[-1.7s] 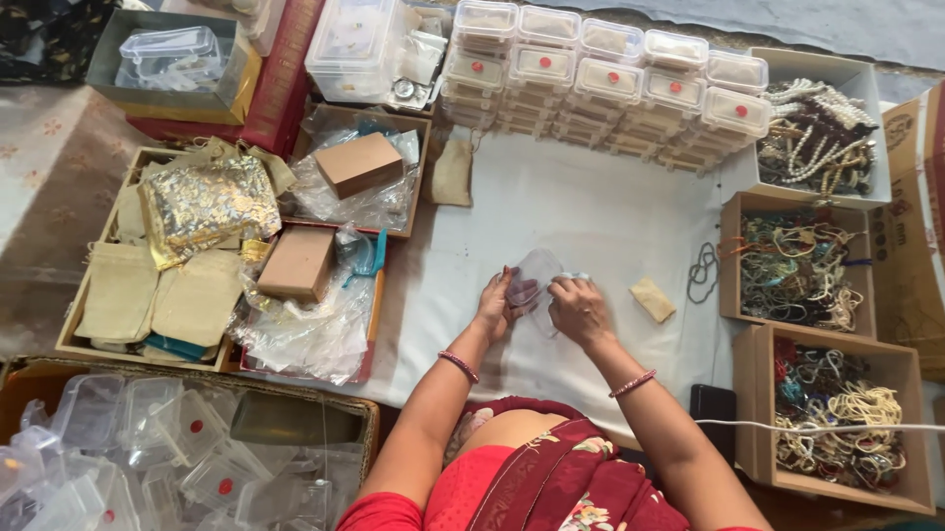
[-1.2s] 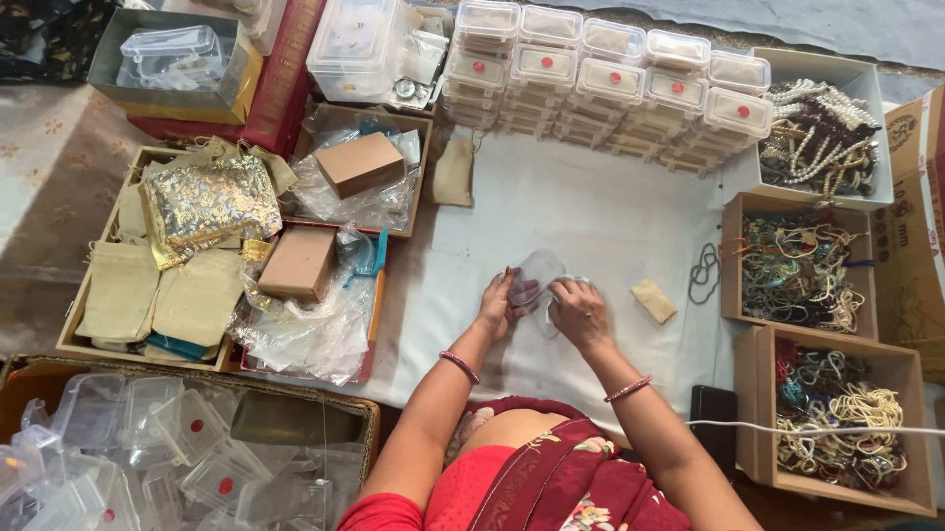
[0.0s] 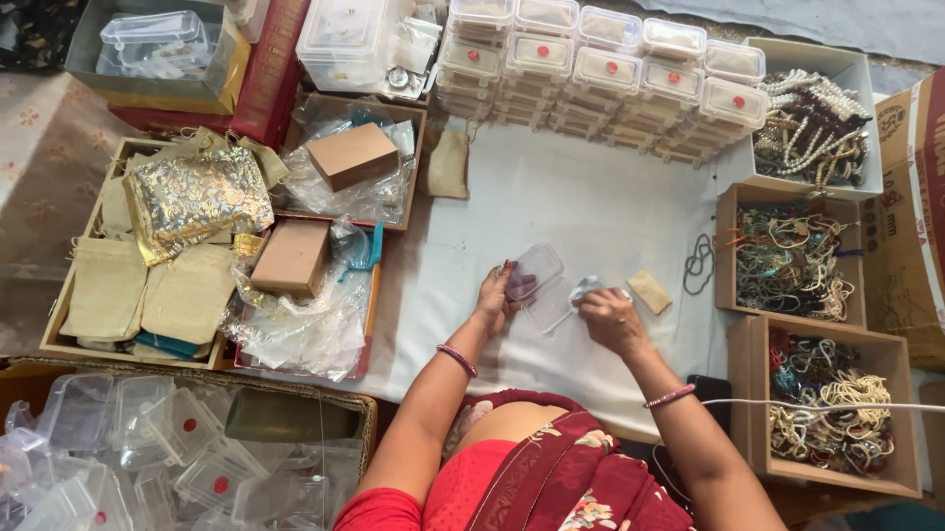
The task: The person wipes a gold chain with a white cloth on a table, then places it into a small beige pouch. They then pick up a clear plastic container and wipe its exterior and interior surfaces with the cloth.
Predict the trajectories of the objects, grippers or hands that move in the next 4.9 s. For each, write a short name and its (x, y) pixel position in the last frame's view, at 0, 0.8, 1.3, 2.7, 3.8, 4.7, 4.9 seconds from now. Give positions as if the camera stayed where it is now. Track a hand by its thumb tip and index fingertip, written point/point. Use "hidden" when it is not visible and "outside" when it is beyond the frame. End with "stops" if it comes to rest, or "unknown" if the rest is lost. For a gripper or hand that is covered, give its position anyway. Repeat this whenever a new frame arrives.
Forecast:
clear plastic container with hinged lid: (542, 286) (543, 284) (541, 284) (537, 289) (540, 280) (535, 240) (533, 236)
white cloth: (588, 291) (539, 307) (558, 310) (550, 266) (565, 248) (565, 226) (546, 240)
left hand: (507, 261)/(517, 264) (508, 261)/(518, 264) (508, 263)/(517, 264) (509, 265)/(517, 266) (505, 259)/(520, 259) (532, 265)/(542, 241) (528, 262)/(533, 246)
right hand: (582, 312)/(579, 315) (537, 328)/(527, 317) (563, 318)/(562, 313) (552, 275)/(543, 256) (555, 262)/(557, 239) (561, 255)/(550, 233) (549, 267)/(537, 249)

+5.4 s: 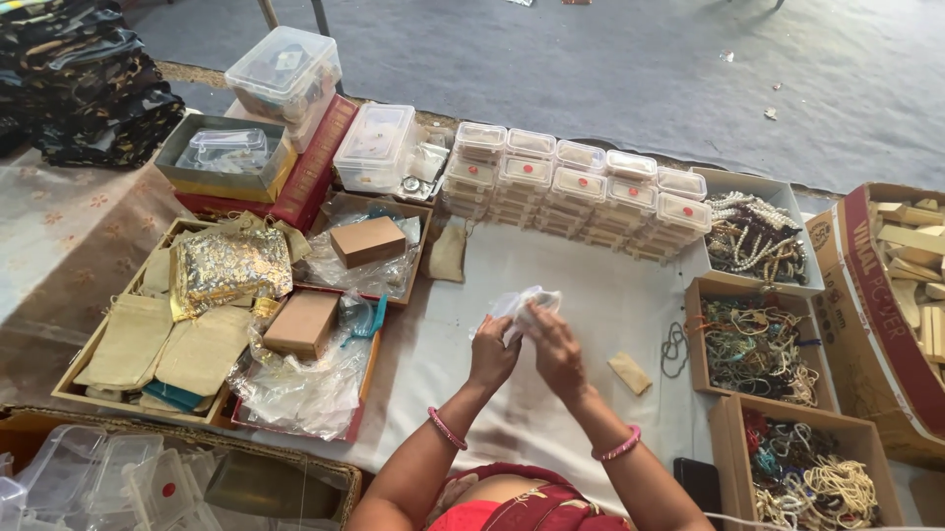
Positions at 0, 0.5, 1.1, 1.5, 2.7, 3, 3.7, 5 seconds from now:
white cloth: (534, 304) (551, 294) (546, 288) (543, 296) (519, 322) (505, 339) (531, 345) (533, 317)
left hand: (519, 333)/(521, 315) (524, 341)/(533, 317) (523, 316)/(531, 310) (518, 311)/(525, 309) (512, 327)/(510, 304) (483, 306)/(493, 318) (513, 317)/(522, 325) (527, 335)/(532, 322)
right hand: (537, 330)/(524, 313) (555, 325)/(544, 305) (541, 325)/(540, 298) (529, 337)/(530, 307) (519, 340)/(514, 318) (509, 345)/(515, 333) (523, 345)/(528, 341) (535, 335)/(538, 315)

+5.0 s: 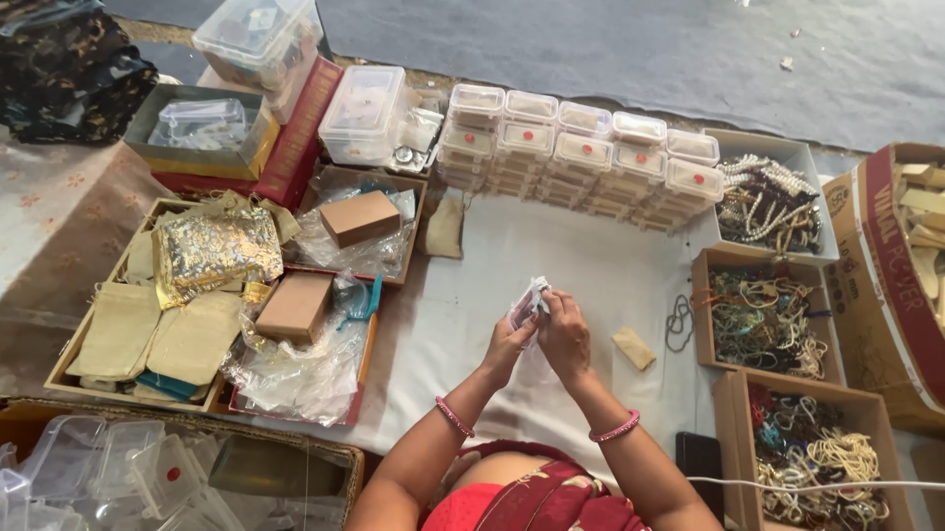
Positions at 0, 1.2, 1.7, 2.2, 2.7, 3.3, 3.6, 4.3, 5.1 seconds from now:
clear plastic container with hinged lid: (526, 307) (510, 326) (519, 330) (517, 329) (507, 334) (523, 333) (511, 338) (509, 337) (523, 353)
white cloth: (539, 295) (517, 348) (494, 320) (491, 315) (517, 315) (500, 324) (519, 320) (506, 318) (554, 321)
left hand: (533, 314)/(538, 299) (475, 308)/(503, 313) (473, 309)/(495, 311) (474, 306)/(494, 307) (480, 312)/(501, 314) (481, 312)/(495, 308) (478, 312)/(495, 308) (482, 314)/(494, 311) (518, 356)/(502, 304)
right hand: (542, 314)/(544, 293) (516, 360)/(518, 352) (502, 342)/(489, 318) (494, 342)/(482, 322) (519, 332)/(511, 324) (496, 345)/(496, 337) (521, 333)/(515, 325) (508, 330)/(505, 311) (566, 322)/(562, 309)

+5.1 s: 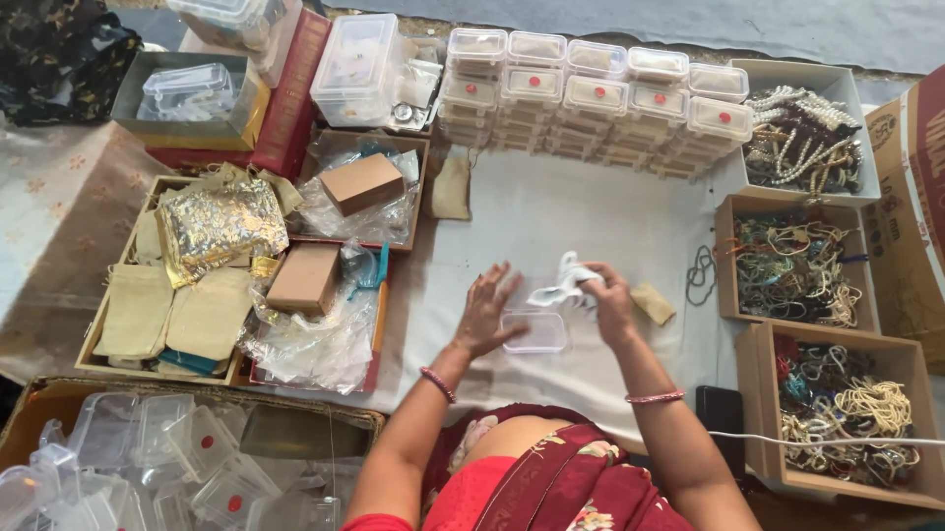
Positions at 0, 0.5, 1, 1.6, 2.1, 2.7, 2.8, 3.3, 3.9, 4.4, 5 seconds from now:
clear plastic container with hinged lid: (533, 317) (557, 296) (526, 297) (548, 304) (552, 303) (548, 306) (549, 308) (524, 299) (540, 299) stops
white cloth: (565, 282) (601, 255) (521, 285) (535, 292) (537, 291) (537, 292) (537, 295) (522, 284) (537, 319) (569, 307) (544, 319)
left hand: (528, 321)/(510, 268) (522, 273)/(531, 279) (490, 276)/(520, 278) (517, 283)/(520, 280) (521, 282)/(524, 281) (520, 283)/(523, 284) (521, 284)/(524, 285) (491, 279)/(516, 282) (512, 284)/(518, 283) stops
right hand: (578, 283)/(573, 269) (621, 266)/(625, 247) (519, 293)/(524, 266) (566, 366)/(566, 348) (648, 477)/(628, 474) (665, 517)/(650, 476) (665, 454)/(649, 451) (528, 303)/(516, 278) (554, 345)/(536, 334) (564, 326)/(558, 311) (545, 354)/(530, 343)

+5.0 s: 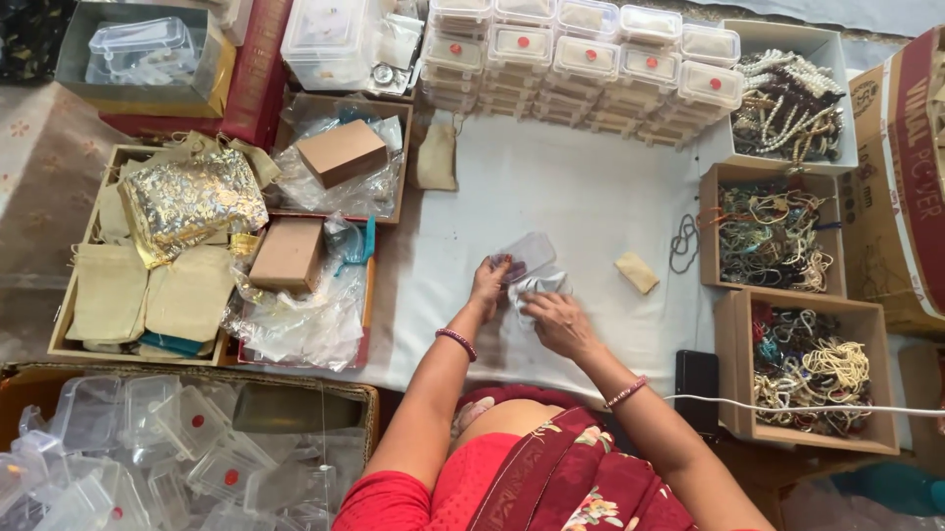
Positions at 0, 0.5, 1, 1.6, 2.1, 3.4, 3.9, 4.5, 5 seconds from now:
clear plastic container with hinged lid: (532, 268) (533, 264) (529, 268) (519, 279) (521, 277) (568, 271) (531, 258) (525, 249) (533, 253)
white cloth: (537, 289) (560, 288) (554, 293) (550, 251) (560, 247) (633, 231) (591, 239) (539, 267) (532, 289)
left hand: (509, 256)/(511, 258) (506, 256)/(506, 256) (505, 254)/(505, 256) (479, 248)/(510, 253) (473, 248)/(507, 250) (561, 293)/(561, 272) (520, 310)/(543, 273) (537, 299)/(514, 256) (532, 303)/(515, 255)
right hand: (538, 323)/(524, 312) (551, 318)/(540, 305) (567, 311)/(559, 317) (512, 276)/(515, 240) (512, 263)/(525, 225) (641, 238)/(643, 220) (585, 258)/(592, 236) (529, 273)/(534, 260) (533, 284)/(528, 269)

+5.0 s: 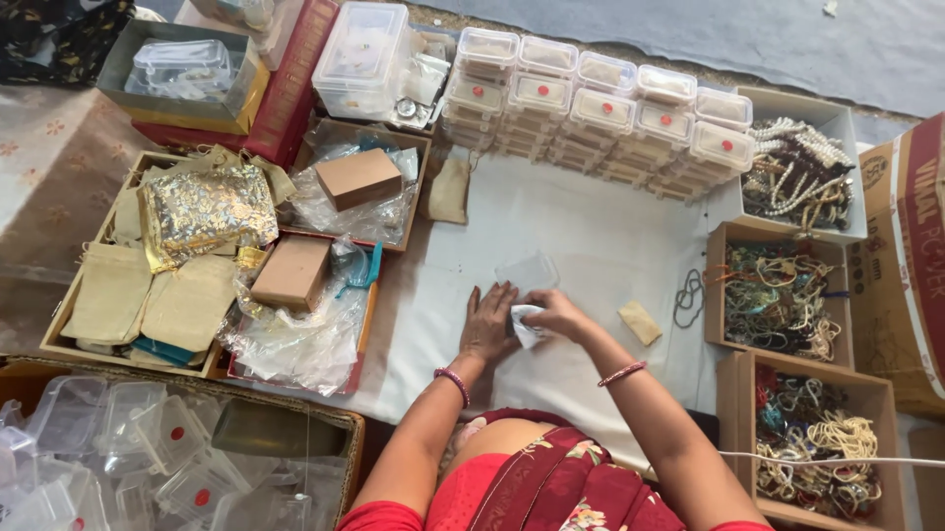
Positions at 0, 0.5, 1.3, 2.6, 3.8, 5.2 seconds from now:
white cloth: (527, 323) (517, 265) (525, 278) (530, 279) (527, 298) (529, 322)
right hand: (529, 319)/(525, 302) (509, 288)/(513, 269) (543, 280)/(531, 276) (553, 285)/(537, 279) (531, 307)/(522, 291) (528, 306)/(538, 315)

